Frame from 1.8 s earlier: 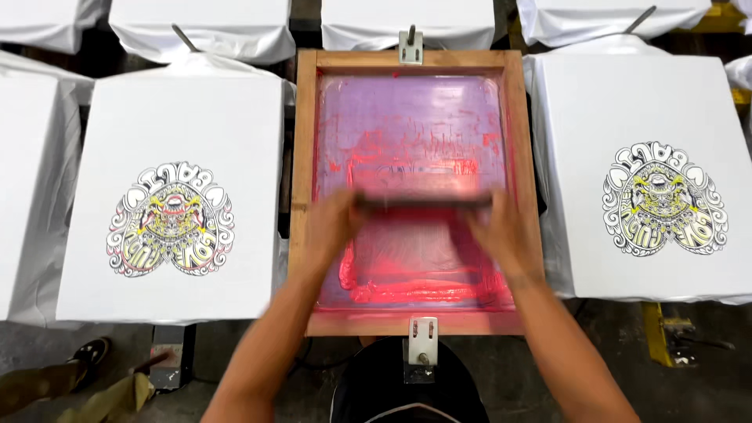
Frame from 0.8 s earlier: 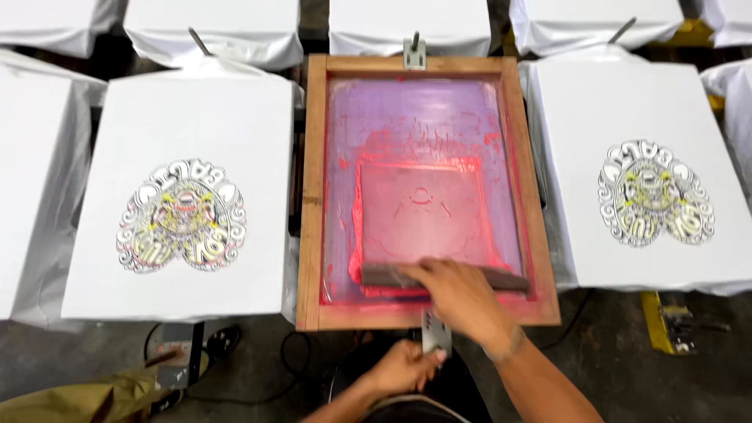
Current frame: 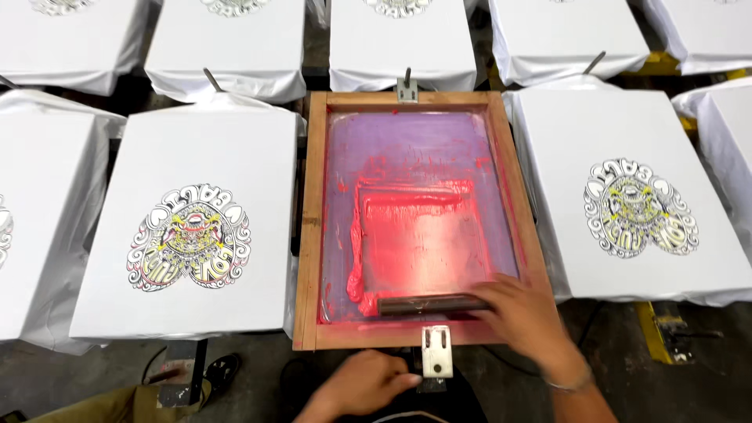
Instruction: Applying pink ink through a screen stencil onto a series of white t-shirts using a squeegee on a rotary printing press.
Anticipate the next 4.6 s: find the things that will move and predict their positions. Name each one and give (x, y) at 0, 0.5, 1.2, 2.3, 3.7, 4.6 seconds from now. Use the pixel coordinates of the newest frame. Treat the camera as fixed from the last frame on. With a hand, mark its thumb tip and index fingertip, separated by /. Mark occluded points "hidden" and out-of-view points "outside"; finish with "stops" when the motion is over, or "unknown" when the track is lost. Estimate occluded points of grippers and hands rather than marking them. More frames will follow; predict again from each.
wooden-framed printing screen: (416, 217) (431, 220) (465, 206) (434, 193) (430, 192) (421, 199)
dark wooden squeegee: (452, 303) (474, 304) (500, 285) (468, 287) (447, 281) (456, 274)
left hand: (414, 369)/(398, 382) (323, 288)/(320, 294) (371, 281)/(358, 276) (366, 285)/(335, 260) (386, 299)/(390, 279) (453, 353)/(439, 386)
right hand: (476, 313)/(468, 291) (530, 317)/(530, 291) (551, 296)/(554, 273) (513, 293)/(526, 268) (493, 286)/(504, 271) (457, 277)/(420, 262)

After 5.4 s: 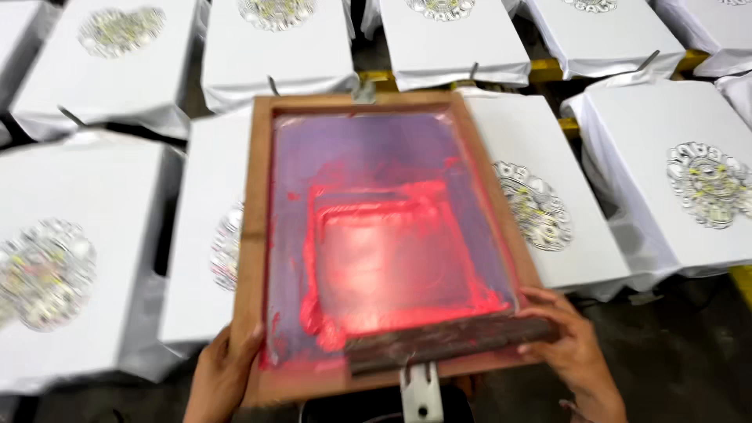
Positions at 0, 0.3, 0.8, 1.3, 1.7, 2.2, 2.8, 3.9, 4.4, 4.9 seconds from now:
wooden-framed printing screen: (382, 235) (414, 212) (412, 197) (407, 200) (407, 197) (407, 197) (407, 197) (402, 218) (432, 222) (463, 203)
dark wooden squeegee: (450, 342) (469, 296) (470, 293) (464, 299) (437, 233) (424, 236) (438, 280) (445, 309) (498, 326) (513, 280)
left hand: (259, 330)/(263, 326) (311, 290)/(315, 291) (345, 296)/(319, 293) (334, 290)/(308, 286) (389, 249)/(383, 233) (363, 251)/(365, 240) (387, 309)/(383, 292) (385, 353)/(371, 369) (337, 279)/(329, 283) (396, 264)/(383, 280)
right hand: (515, 351)/(515, 317) (526, 302)/(528, 279) (517, 296)/(522, 271) (512, 299)/(516, 273) (472, 241)/(487, 213) (459, 240)/(474, 218) (483, 284)/(492, 269) (482, 310)/(468, 285) (564, 326)/(565, 287) (563, 277)/(567, 255)

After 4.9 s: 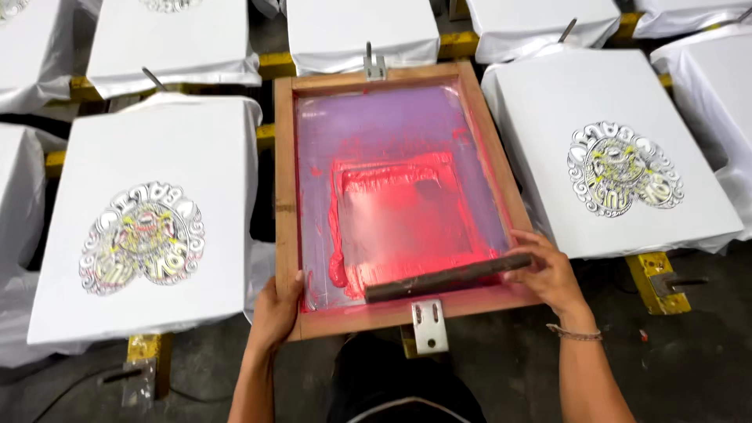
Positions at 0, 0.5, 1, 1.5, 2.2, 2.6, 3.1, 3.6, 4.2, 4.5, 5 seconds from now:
wooden-framed printing screen: (397, 196) (391, 180) (390, 180) (389, 184) (389, 184) (379, 173) (383, 184) (376, 188) (420, 185) (454, 166) (453, 145)
dark wooden squeegee: (449, 278) (441, 263) (438, 276) (388, 150) (406, 241) (405, 262) (393, 178) (427, 286) (474, 290) (498, 248) (493, 241)
left hand: (306, 268)/(302, 283) (310, 264)/(289, 273) (310, 269)/(284, 266) (347, 167)/(338, 151) (349, 248)/(348, 242) (412, 333)/(389, 336) (432, 340)/(420, 370) (309, 311)/(303, 306) (311, 266)/(303, 279) (357, 246)/(347, 252) (368, 245)/(342, 247)
right hand: (500, 276)/(506, 252) (490, 262)/(498, 239) (483, 271)/(491, 247) (424, 156)/(438, 122) (451, 235)/(463, 215) (432, 271)/(416, 255) (397, 200)/(361, 187) (475, 288)/(469, 262) (536, 298)/(537, 267) (551, 250)/(552, 227) (544, 245)/(550, 220)

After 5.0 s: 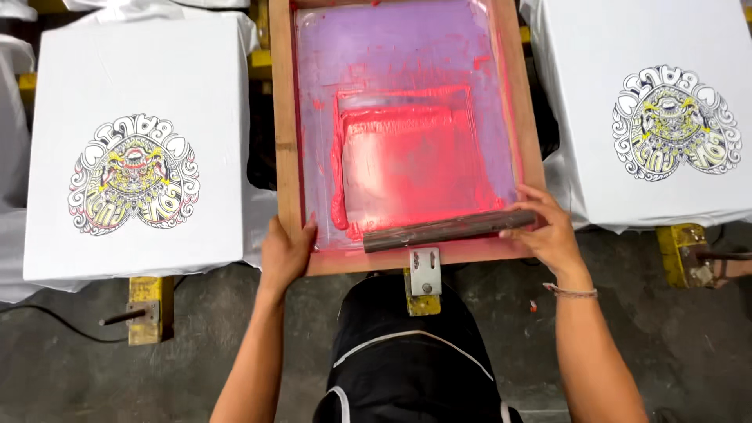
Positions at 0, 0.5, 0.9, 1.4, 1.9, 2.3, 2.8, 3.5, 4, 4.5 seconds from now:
wooden-framed printing screen: (405, 126) (400, 130) (400, 130) (400, 130) (396, 138) (395, 138) (395, 138) (395, 138) (390, 148) (391, 159)
dark wooden squeegee: (449, 231) (421, 110) (419, 180) (429, 242) (432, 238) (431, 230) (413, 186) (423, 236) (426, 239) (418, 187)
left hand: (311, 230)/(287, 229) (370, 135)/(368, 116) (374, 185)/(361, 182) (368, 250)/(367, 233) (430, 311)/(413, 319) (372, 246)/(364, 223) (362, 195)/(351, 178) (356, 256)/(357, 234) (430, 310)/(417, 334) (432, 314)/(416, 341)
right hand: (501, 241)/(511, 214) (453, 134)/(476, 97) (454, 167)/(474, 138) (481, 241)/(496, 225) (431, 248)/(407, 228) (478, 238)/(491, 213) (466, 190)/(473, 155) (479, 237)/(490, 226) (425, 251)/(384, 230) (422, 192)/(379, 181)

